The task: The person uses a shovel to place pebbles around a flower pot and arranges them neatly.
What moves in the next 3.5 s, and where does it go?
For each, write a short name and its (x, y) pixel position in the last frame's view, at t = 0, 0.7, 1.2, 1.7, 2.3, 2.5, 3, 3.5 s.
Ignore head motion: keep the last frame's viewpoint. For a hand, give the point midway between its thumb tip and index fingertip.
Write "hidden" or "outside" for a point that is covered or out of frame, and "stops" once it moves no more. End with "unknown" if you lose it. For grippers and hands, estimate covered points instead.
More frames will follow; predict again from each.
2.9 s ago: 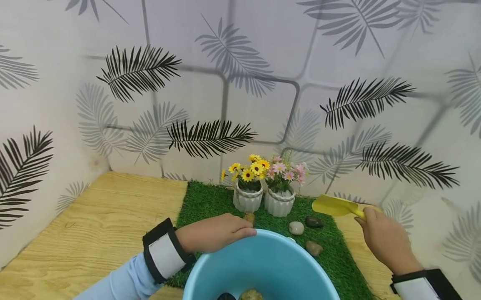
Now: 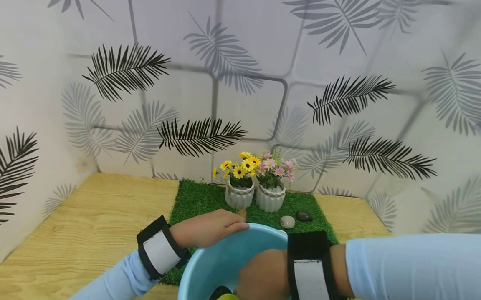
yellow plastic shovel: (228, 297) (254, 281) (272, 264) (315, 216) (328, 229) (330, 231) (333, 228) (337, 221)
long brown pebble: hidden (215, 283) (240, 262) (290, 205) (309, 219) (310, 224) (313, 225) (303, 225)
right hand: (255, 296) (278, 272) (298, 253) (329, 219) (333, 231) (335, 234) (339, 228) (343, 220)

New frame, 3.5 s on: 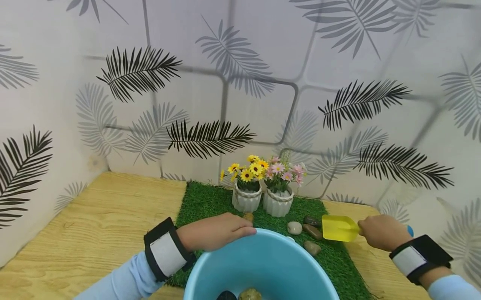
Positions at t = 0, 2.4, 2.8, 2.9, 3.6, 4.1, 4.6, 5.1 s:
yellow plastic shovel: (346, 228) hidden hidden (239, 297) (260, 292) (312, 220) (316, 239) (318, 254)
dark gray rounded pebble: (226, 296) hidden hidden hidden (234, 292) (286, 211) (296, 231) (301, 245)

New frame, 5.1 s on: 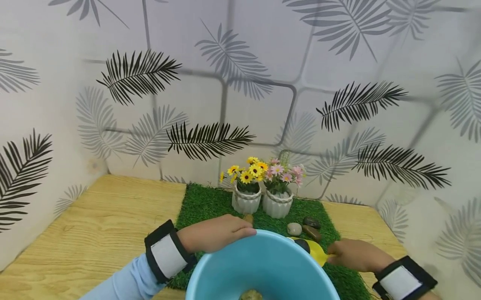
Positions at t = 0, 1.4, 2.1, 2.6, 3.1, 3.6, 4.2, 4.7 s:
yellow plastic shovel: (318, 254) (322, 206) (354, 264) (328, 273) (298, 283) (264, 294) outside outside
right hand: (322, 255) (328, 209) (355, 268) unknown

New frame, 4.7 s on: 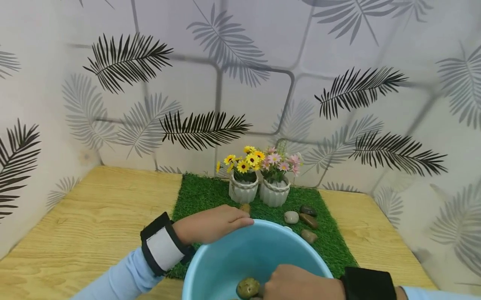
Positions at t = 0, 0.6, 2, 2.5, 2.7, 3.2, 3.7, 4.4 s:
yellow plastic shovel: (251, 292) (246, 292) (247, 214) (255, 206) (260, 204) (281, 200) (261, 277) (243, 290)
right hand: outside (270, 281) (258, 219) (268, 208) (275, 203) (292, 207) (289, 268) (268, 275)

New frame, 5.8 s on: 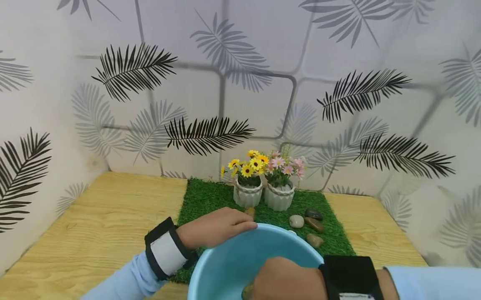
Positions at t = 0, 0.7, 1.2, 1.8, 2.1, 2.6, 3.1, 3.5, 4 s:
yellow plastic shovel: hidden (257, 288) (307, 213) (302, 217) (297, 218) (300, 213) (281, 177) (261, 179) (295, 166)
small tan pebble: hidden (220, 294) (282, 207) (285, 211) (278, 218) (274, 224) stops
left hand: (252, 224) (221, 258) (217, 256) (217, 255) (216, 256) (217, 258) (239, 221) (277, 214) (265, 202)

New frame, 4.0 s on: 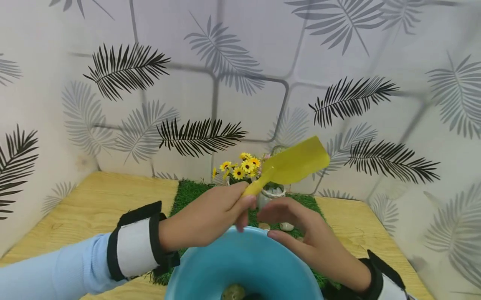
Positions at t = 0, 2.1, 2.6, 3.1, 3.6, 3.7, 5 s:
yellow plastic shovel: (284, 168) hidden hidden (256, 299) (257, 292) (252, 289) (194, 216)
glossy black angular pebble: hidden hidden hidden outside (293, 293) (289, 289) (212, 205)
right hand: (264, 214) (270, 237) stops

